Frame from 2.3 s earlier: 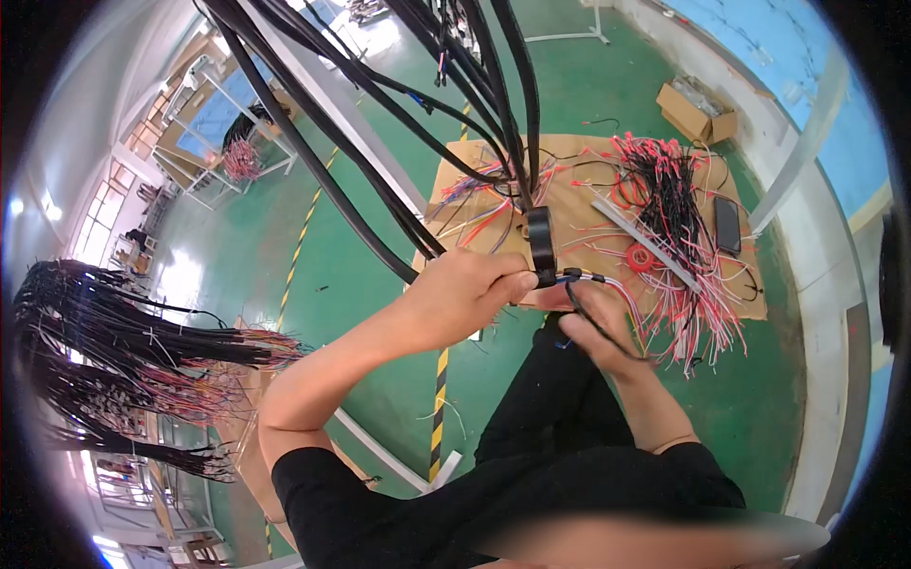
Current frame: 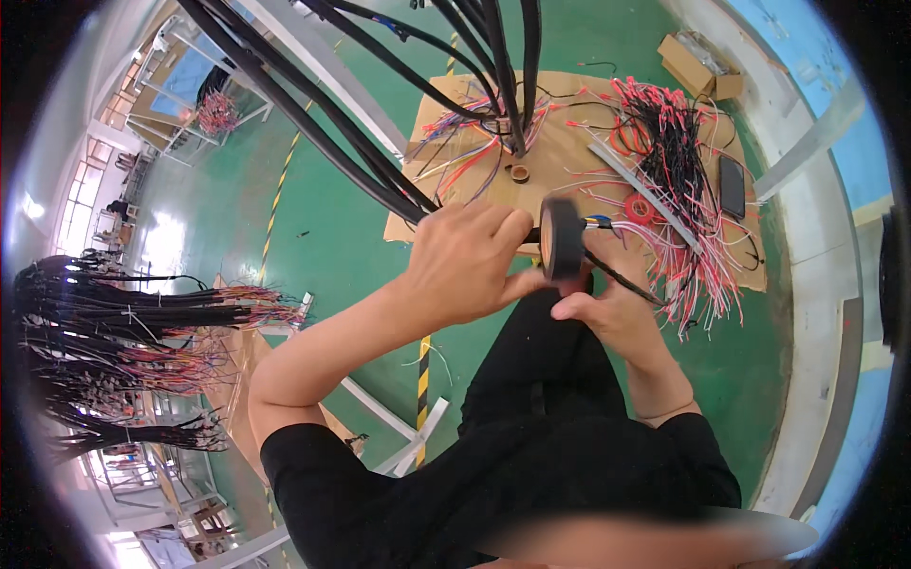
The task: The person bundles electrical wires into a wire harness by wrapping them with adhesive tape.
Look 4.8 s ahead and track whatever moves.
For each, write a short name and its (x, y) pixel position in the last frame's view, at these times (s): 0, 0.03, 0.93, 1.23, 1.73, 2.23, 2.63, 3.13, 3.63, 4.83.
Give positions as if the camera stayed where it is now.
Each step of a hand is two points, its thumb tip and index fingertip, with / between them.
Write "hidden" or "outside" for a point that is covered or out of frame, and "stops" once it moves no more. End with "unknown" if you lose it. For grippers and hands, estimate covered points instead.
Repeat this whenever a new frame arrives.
black tape roll: (561, 239) (558, 220) (541, 274) (527, 254) (544, 263) (545, 248) (548, 231) (520, 243) (525, 235) (530, 246)
black-sleeved wire harness with colored wire ends: (524, 235) (521, 235) (518, 240) (500, 232) (521, 237) (522, 239) (520, 227) (503, 231) (512, 217) (519, 216)
steel ruler: (648, 193) (648, 193) (648, 193) (648, 193) (648, 193) (648, 193) (648, 193) (650, 193) (642, 213) (632, 269)
left hand: (545, 268)/(511, 234) (546, 265)/(508, 236) (517, 250)/(531, 231) (510, 238)/(511, 224) (519, 244)/(525, 229) (520, 253)/(521, 233) (583, 326)/(582, 283) (555, 271)/(552, 240) (559, 262)/(560, 234) (568, 264)/(565, 235)
right hand: (540, 309)/(560, 258) (540, 311)/(559, 256) (534, 296)/(528, 247) (562, 389)/(544, 365) (572, 273)/(582, 249) (596, 266)/(596, 249) (599, 283)/(594, 269) (643, 189)/(647, 181) (652, 261)/(646, 238) (650, 316)/(639, 282)

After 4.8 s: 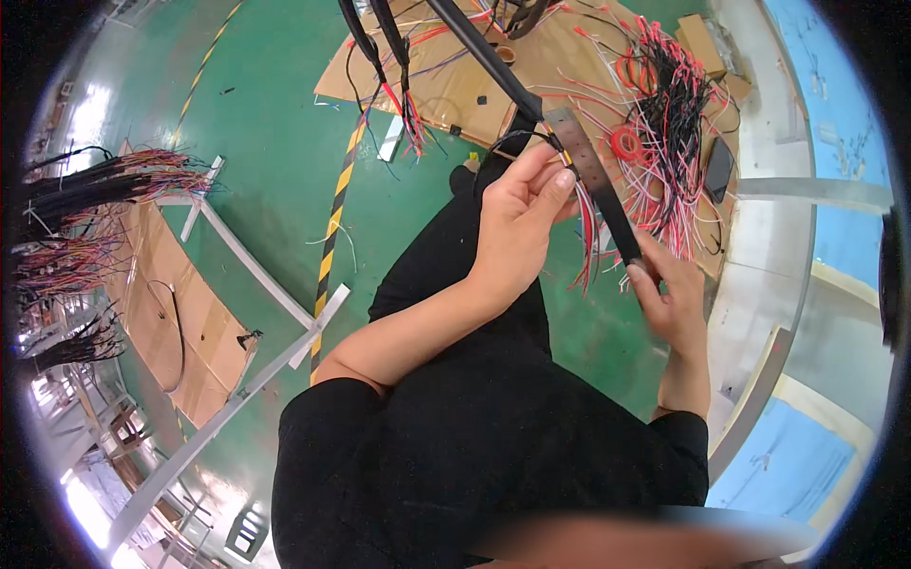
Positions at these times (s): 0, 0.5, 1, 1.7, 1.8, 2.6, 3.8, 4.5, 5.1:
black tape roll: (518, 134) (518, 111) (592, 118) (634, 226) (635, 230) (668, 190) (599, 148) (620, 194) (584, 174)
black-sleeved wire harness with colored wire ends: (517, 94) (505, 85) (578, 83) (625, 174) (628, 176) (645, 177) (623, 123) (618, 131) (621, 149)
steel ruler: (606, 202) (656, 141) stops
left hand: (564, 173)/(565, 137) (571, 152)/(573, 126) (527, 59)/(572, 39) (589, 153)/(639, 131) (591, 159)/(639, 134) (609, 134)/(642, 133) (630, 138)/(595, 109) (610, 137)/(613, 118) (635, 151)/(579, 149)
right hand: (631, 266)/(632, 224) (591, 181)/(611, 155) (639, 172)/(658, 154) (667, 235)/(633, 245) (666, 241)/(635, 243) (692, 228)/(637, 245) (610, 198)/(600, 124) (628, 236)/(612, 145) (569, 176)/(578, 127)

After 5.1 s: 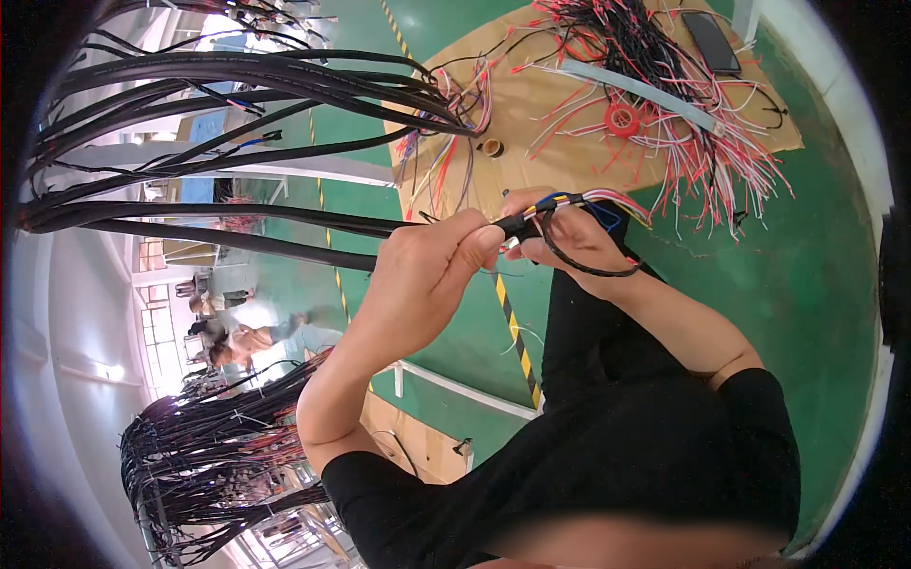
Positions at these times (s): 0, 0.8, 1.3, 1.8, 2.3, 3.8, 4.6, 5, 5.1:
black tape roll: (538, 235) (513, 229) (514, 267) (509, 254) (507, 288) (523, 239) (505, 253) (491, 230) (496, 230)
black-sleeved wire harness with colored wire ends: (498, 229) (486, 240) (503, 318) (490, 296) (482, 254) (479, 218) (468, 235) (475, 250) (473, 250)
left hand: (494, 230)/(480, 254) (488, 241)/(470, 263) (507, 324)/(484, 315) (501, 305)/(481, 307) (501, 262)/(474, 239) (488, 222)/(466, 227) (478, 239)/(464, 241) (485, 262)/(473, 248) (484, 258)/(472, 239)
right hand: (522, 250)/(507, 208) (508, 278)/(493, 213) (525, 320)/(502, 285) (502, 279)/(467, 224) (527, 279)/(497, 193) (526, 252)/(506, 211) (501, 280)/(480, 224) (500, 288)/(479, 223) (503, 277)/(485, 221)

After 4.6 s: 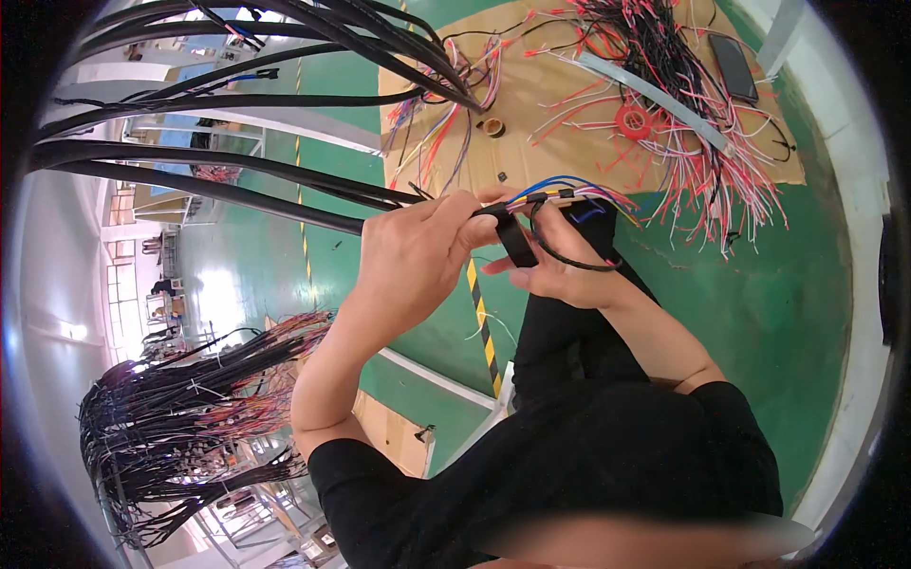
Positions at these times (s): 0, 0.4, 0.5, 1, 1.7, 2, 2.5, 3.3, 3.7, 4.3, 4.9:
black tape roll: (515, 239) (503, 211) (507, 213) (519, 198) (525, 206) (541, 242) (580, 254) (565, 244) (556, 231) (520, 213) (528, 241)
black-sleeved wire harness with colored wire ends: (478, 213) (485, 231) (483, 231) (489, 211) (503, 219) (504, 248) (535, 270) (529, 257) (525, 247) (481, 216) (488, 231)
steel ruler: (659, 97) (659, 97) (659, 97) (659, 97) (659, 97) (659, 97) (659, 97) (659, 97) (659, 97) (652, 97) (561, 210)
left hand: (490, 220)/(471, 220) (494, 246)/(482, 229) (494, 242)/(483, 219) (486, 217)/(496, 190) (493, 228)/(484, 204) (475, 242)/(463, 216) (510, 285)/(479, 266) (525, 273)/(516, 257) (518, 255)/(512, 243) (490, 214)/(473, 220) (485, 232)/(468, 232)
right hand: (509, 268)/(489, 203) (504, 276)/(491, 202) (508, 265)/(497, 201) (528, 294)/(537, 207) (563, 219)/(562, 210) (569, 260)/(554, 270) (589, 287)/(597, 266) (582, 268)/(584, 250) (590, 270)/(594, 236) (661, 114)/(660, 98) (672, 227)/(650, 220)

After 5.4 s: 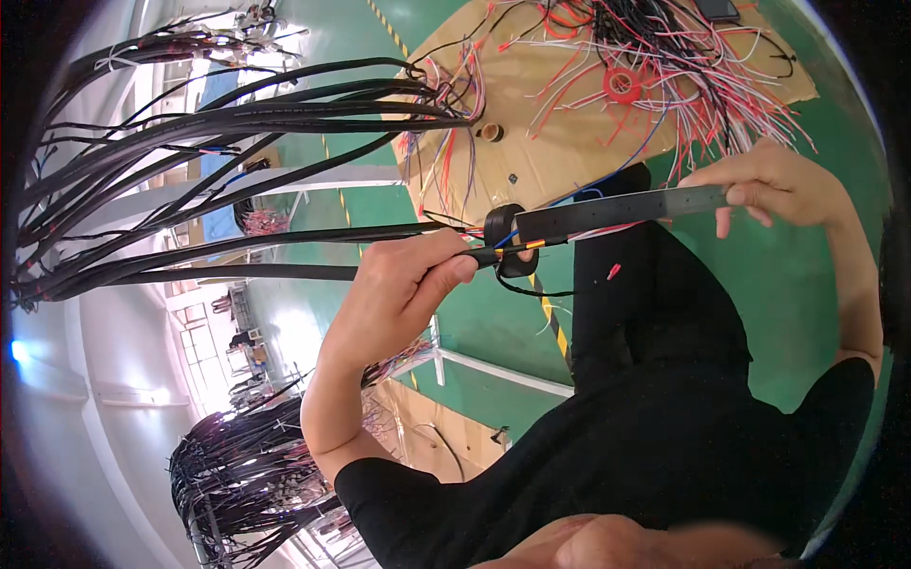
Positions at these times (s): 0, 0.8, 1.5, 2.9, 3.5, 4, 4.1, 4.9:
black tape roll: (510, 240) (508, 239) (519, 251) (514, 225) (528, 207) (524, 222) (523, 220) (499, 183)
black-sleeved wire harness with colored wire ends: (475, 257) (469, 262) (471, 259) (480, 246) (488, 248) (488, 249) (487, 250) (463, 196)
steel ruler: (633, 209) (613, 215) (607, 198) (641, 73) stops
left hand: (471, 261)/(457, 263) (469, 263)/(454, 270) (471, 262)/(458, 270) (473, 249)/(463, 253) (482, 252)/(469, 253) (485, 256)/(465, 260) (484, 254)/(463, 262) (460, 199)/(448, 216)
right hand: (732, 193)/(685, 180) (703, 197)/(664, 178) (698, 187)/(670, 157) (542, 247)/(550, 259) (557, 252)/(563, 239) (554, 249)/(562, 235) (556, 246)/(559, 231) (521, 263)/(518, 262)

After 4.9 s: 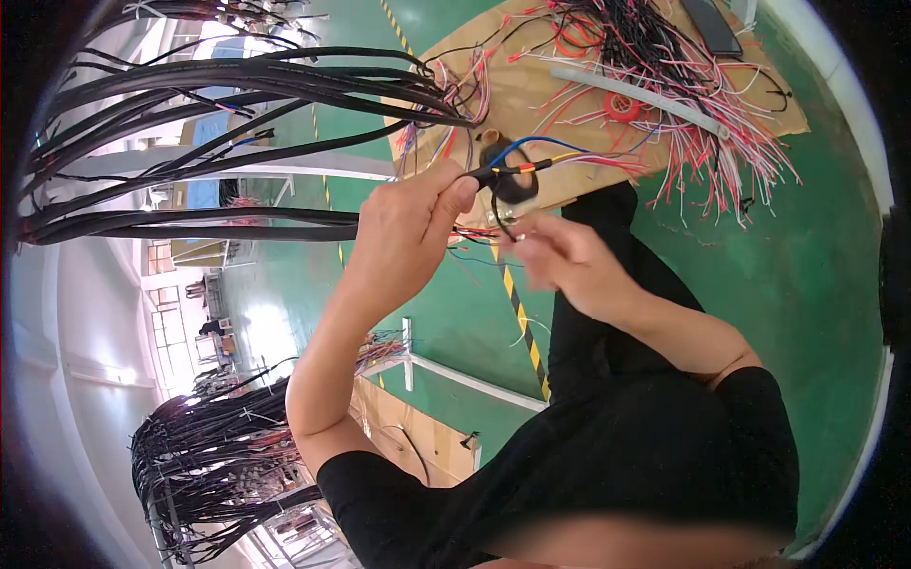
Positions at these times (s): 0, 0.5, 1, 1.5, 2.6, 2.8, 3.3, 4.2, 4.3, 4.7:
black tape roll: (508, 171) (501, 174) (507, 192) (503, 156) (522, 228) (540, 225) (490, 142) (528, 233) (527, 232) (534, 246)
black-sleeved wire harness with colored wire ends: (473, 179) (462, 167) (476, 180) (465, 184) (477, 186) (483, 191) (471, 193) (489, 229) (488, 228) (497, 218)
left hand: (471, 180)/(455, 198) (460, 166)/(449, 192) (471, 176)/(455, 206) (476, 185)/(460, 193) (480, 194)/(471, 204) (488, 193)/(470, 207) (477, 194)/(462, 204) (483, 224)/(467, 263) (482, 217)/(469, 259) (498, 227)/(484, 225)
right hand: (520, 251)/(515, 253) (527, 214)/(537, 194) (499, 207)/(478, 174) (522, 227)/(493, 195) (518, 234)/(498, 208) (529, 244)/(509, 211) (517, 226)/(506, 188) (508, 252)/(487, 211) (507, 245)/(486, 211) (536, 205)/(511, 208)

